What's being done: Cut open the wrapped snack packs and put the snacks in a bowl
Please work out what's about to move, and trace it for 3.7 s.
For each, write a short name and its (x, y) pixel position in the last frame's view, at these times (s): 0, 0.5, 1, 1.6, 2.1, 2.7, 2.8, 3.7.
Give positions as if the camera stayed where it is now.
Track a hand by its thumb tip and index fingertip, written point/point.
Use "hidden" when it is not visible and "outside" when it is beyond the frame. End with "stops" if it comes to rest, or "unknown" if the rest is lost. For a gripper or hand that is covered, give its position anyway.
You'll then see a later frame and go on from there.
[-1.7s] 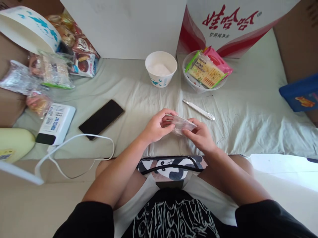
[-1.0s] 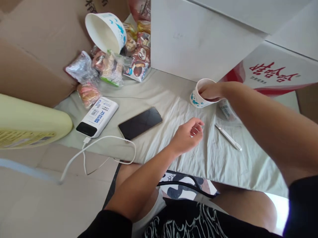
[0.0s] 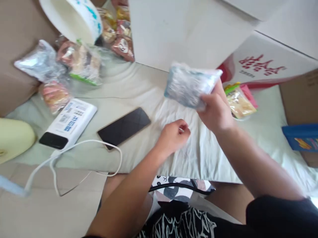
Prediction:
white bowl of cracker packs: (240, 102) (240, 102) (240, 102) (243, 101) (278, 111) (292, 70) (295, 67) hidden
blue and silver snack pack bundle: (155, 92) (203, 127) (189, 124) stops
white utility knife: (221, 132) (220, 130) (213, 133) (219, 137) stops
left hand: (189, 131)/(189, 131) (215, 131)/(202, 113) (188, 124)/(185, 111) (188, 105)/(186, 88) (247, 113)/(242, 112) (250, 110)/(248, 105) (250, 109)/(248, 105) (147, 96)/(151, 105)

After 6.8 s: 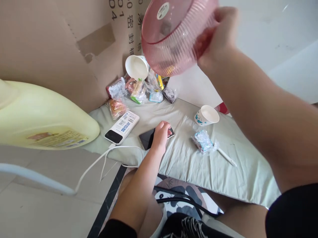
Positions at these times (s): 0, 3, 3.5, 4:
pink translucent plastic bowl: (178, 33) (244, 135) stops
left hand: (170, 125)/(169, 128) (206, 143)/(201, 133) (206, 143)/(202, 133) (206, 139)/(204, 133)

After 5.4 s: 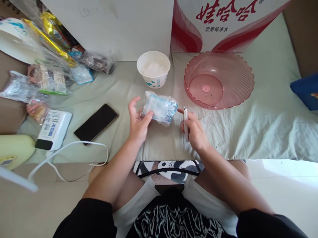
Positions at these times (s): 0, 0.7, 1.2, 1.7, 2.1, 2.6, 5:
blue and silver snack pack bundle: (160, 108) (154, 108) (163, 121) (160, 123) (168, 128) (202, 97) (202, 97)
white utility knife: (186, 123) (173, 121) (186, 114) (190, 117) stops
clear plastic wrap sheet: hidden hidden hidden (140, 117) (158, 126) (146, 130) (142, 107)
left hand: (154, 113)/(144, 98) (155, 114)/(145, 102) (158, 121)/(154, 113) (140, 115)/(135, 107) (140, 127)/(145, 115) (146, 152)/(147, 156) (138, 108)/(136, 114)
right hand: (184, 118)/(175, 118) (175, 122)/(174, 122) (191, 116)/(189, 115) (187, 127)/(179, 128) (212, 124)/(201, 124) (184, 151)/(180, 154) (203, 89)/(203, 72)

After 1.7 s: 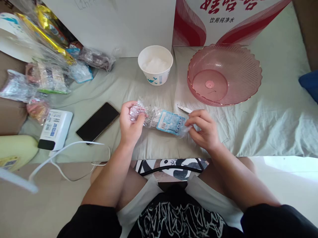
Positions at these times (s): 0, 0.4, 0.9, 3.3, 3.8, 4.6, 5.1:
blue and silver snack pack bundle: (164, 121) (172, 125) (209, 92) stops
clear plastic wrap sheet: (143, 115) (161, 124) (149, 128) (144, 105) (159, 125) (163, 150) (169, 143)
left hand: (142, 113)/(137, 104) (143, 125)/(147, 113) (150, 151)/(151, 155) (140, 105)/(139, 112) (158, 135)/(154, 140) (142, 112)/(143, 119) (133, 117)/(132, 111)
right hand: (191, 124)/(183, 126) (217, 121)/(206, 121) (189, 149)/(185, 152) (207, 85)/(208, 67) (179, 129)/(178, 112) (178, 134)/(182, 126) (209, 112)/(203, 117)

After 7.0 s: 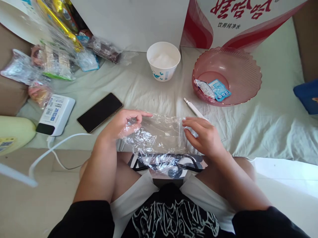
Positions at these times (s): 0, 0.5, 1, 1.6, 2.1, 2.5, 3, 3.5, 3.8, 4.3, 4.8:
clear plastic wrap sheet: (159, 139) (160, 142) (166, 136) (156, 124) (168, 133) (164, 127) (167, 123) (169, 123) (170, 122) (173, 120) (173, 117)
left hand: (144, 126)/(136, 128) (133, 129)/(137, 122) (155, 120)/(151, 125) (140, 102)/(141, 109) (148, 111)/(146, 100) (138, 101)/(131, 93) (133, 105)/(123, 95) (127, 97)/(120, 88) (135, 98)/(123, 89) (138, 100)/(124, 85) (136, 97)/(126, 89)
right hand: (186, 130)/(180, 128) (189, 123)/(187, 125) (204, 115)/(205, 110) (193, 164)/(201, 104) (203, 113)/(200, 108) (207, 108)/(206, 103) (205, 118)/(214, 103) (216, 113)/(218, 108) (210, 113)/(218, 104) (209, 110)/(222, 103) (222, 108)/(228, 106)

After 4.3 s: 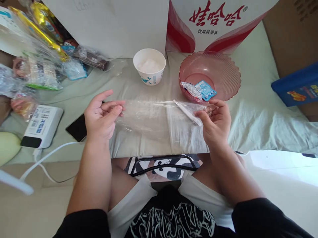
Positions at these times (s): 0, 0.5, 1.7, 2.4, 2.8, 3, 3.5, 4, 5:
clear plastic wrap sheet: (161, 122) (161, 120) (173, 113) (167, 110) (166, 113) (166, 126) (165, 125) (166, 131) (170, 121)
left hand: (125, 106)/(110, 92) (123, 103)/(112, 96) (139, 108)/(161, 104) (156, 128)/(157, 119) (151, 121)/(154, 123) (156, 128)/(153, 132) (155, 121)/(154, 118) (154, 125)/(152, 122) (170, 129)/(169, 117)
right hand: (195, 110)/(206, 103) (205, 108)/(212, 105) (185, 119)/(188, 106) (180, 130)/(181, 119) (184, 123)/(182, 124) (183, 127)/(183, 131) (175, 124)/(179, 126) (180, 122)/(177, 122) (168, 133)/(170, 134)

